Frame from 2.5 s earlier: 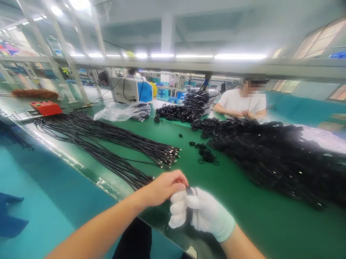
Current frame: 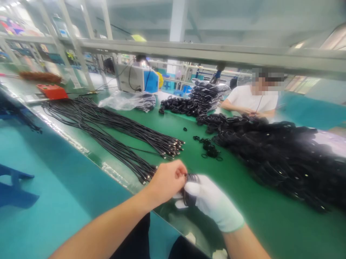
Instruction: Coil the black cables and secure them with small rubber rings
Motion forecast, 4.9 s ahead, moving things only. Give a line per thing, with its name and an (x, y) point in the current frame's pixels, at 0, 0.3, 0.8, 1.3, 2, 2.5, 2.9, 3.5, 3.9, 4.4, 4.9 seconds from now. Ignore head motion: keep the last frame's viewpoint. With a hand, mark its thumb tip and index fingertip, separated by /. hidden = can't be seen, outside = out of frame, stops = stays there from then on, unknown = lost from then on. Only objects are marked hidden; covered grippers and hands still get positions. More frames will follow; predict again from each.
coiled black cable: (190, 189) (188, 191) (191, 184) (188, 187) (189, 187) (209, 173) (216, 167) (216, 192) (208, 173) (192, 180) (204, 182)
small black rubber ring: (190, 160) (190, 160) (190, 160) (190, 160) (190, 160) (207, 152) (199, 163) (200, 199) (188, 194) (194, 195) (192, 192)
left hand: (181, 177)/(186, 176) (182, 183)/(184, 179) (182, 184)/(185, 181) (178, 178)/(184, 176) (182, 177)/(185, 177) (203, 156)/(205, 155) (200, 158)/(196, 162) (188, 186)/(185, 188) (181, 191)/(190, 190) (194, 201)/(198, 178) (182, 185)/(184, 192)
right hand: (186, 185)/(176, 182) (180, 191)/(174, 191) (185, 179)/(180, 180) (183, 186)/(177, 184) (182, 188)/(179, 186) (206, 169)/(198, 166) (206, 160)/(207, 158) (225, 213)/(202, 192) (199, 182)/(196, 169) unknown

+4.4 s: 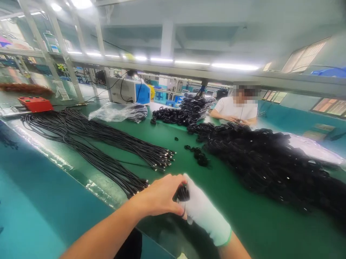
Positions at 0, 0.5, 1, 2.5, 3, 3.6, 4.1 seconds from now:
coiled black cable: (182, 194) (193, 195) (192, 190) (175, 191) (177, 191) (177, 186) (176, 184)
left hand: (184, 216)/(188, 191) (172, 200)/(174, 208) (181, 179)/(187, 168) (168, 186)/(179, 182) (171, 179)/(179, 177) (172, 185)/(180, 174) (169, 179)/(178, 171)

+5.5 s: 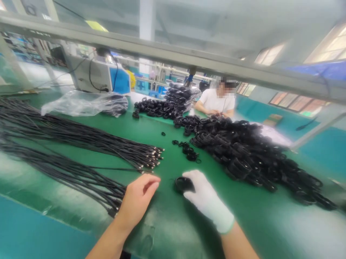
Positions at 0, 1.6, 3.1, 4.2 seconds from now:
right hand: (189, 195)/(182, 179) (199, 148)/(195, 148) (196, 185)/(191, 179) (203, 204)/(196, 199)

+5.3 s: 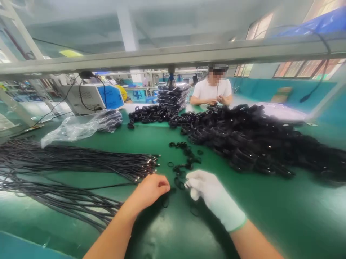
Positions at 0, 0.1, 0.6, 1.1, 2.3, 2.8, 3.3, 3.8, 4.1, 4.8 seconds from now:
small black rubber ring: hidden hidden hidden hidden hidden hidden (176, 171) (180, 191) (181, 188) (189, 185)
left hand: (166, 185)/(167, 188) (166, 181)/(167, 184) (174, 178)/(176, 179) (174, 181)/(178, 180) (180, 178)/(180, 179) (167, 182)/(167, 184) (173, 169)/(174, 171) (171, 182)/(172, 186) (179, 189)/(181, 192) (184, 183)/(187, 186)
right hand: (189, 181)/(188, 179) (190, 186)/(187, 184) (194, 178)/(188, 177) (183, 182)/(184, 183) (185, 180)/(184, 178) (193, 176)/(190, 177) (193, 175)/(189, 173) (194, 174)/(192, 171) (195, 174)/(191, 171) (186, 180)/(187, 185)

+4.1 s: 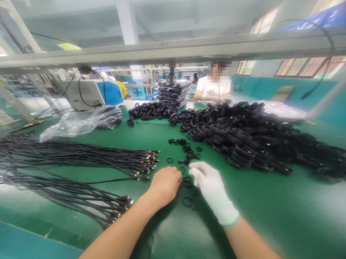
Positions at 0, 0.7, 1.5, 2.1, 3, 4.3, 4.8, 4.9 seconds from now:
small black rubber ring: (180, 183) (187, 180) (181, 177) hidden hidden hidden hidden hidden
small black rubber ring: hidden hidden hidden (187, 162) (187, 162) (187, 171) (188, 174) (190, 173)
left hand: (178, 184)/(180, 187) (183, 178)/(185, 181) (173, 173)/(176, 177) (178, 160)/(179, 159) (181, 162)/(183, 163) (187, 170)/(184, 172) (189, 175)/(188, 176) (186, 173)/(186, 174)
right hand: (193, 169)/(190, 167) (185, 175)/(186, 180) (187, 174)/(187, 182) (194, 171)/(193, 178) (202, 175)/(193, 172) (190, 169)/(190, 169) (188, 171)/(193, 178) (189, 173)/(195, 180)

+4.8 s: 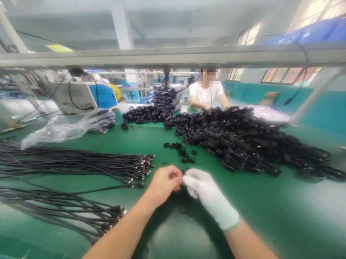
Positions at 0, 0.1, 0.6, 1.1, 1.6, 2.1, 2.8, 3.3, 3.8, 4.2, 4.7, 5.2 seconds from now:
small black rubber ring: hidden hidden hidden (189, 172) (189, 168) (180, 175) hidden hidden hidden hidden hidden hidden
small black rubber ring: hidden hidden hidden hidden hidden hidden hidden (182, 157) (192, 163) (179, 172) hidden hidden
left hand: (184, 180)/(184, 181) (182, 178)/(182, 179) (179, 176)/(183, 175) (168, 177)/(171, 183) (187, 169)/(187, 171) (177, 172)/(177, 173) (189, 167)/(188, 169) (180, 161)/(182, 160) (191, 163)/(190, 164) (179, 170)/(177, 172) (186, 174)/(190, 178) (177, 171)/(178, 175)
right hand: (184, 176)/(188, 183) (185, 178)/(191, 185) (184, 181)/(188, 186) (202, 182)/(205, 188) (201, 168)/(201, 175) (194, 171)/(192, 172) (194, 168)/(195, 170) (199, 179)/(192, 174) (196, 165)/(196, 162) (198, 166)/(198, 172) (192, 170)/(191, 183) (203, 168)/(205, 174)

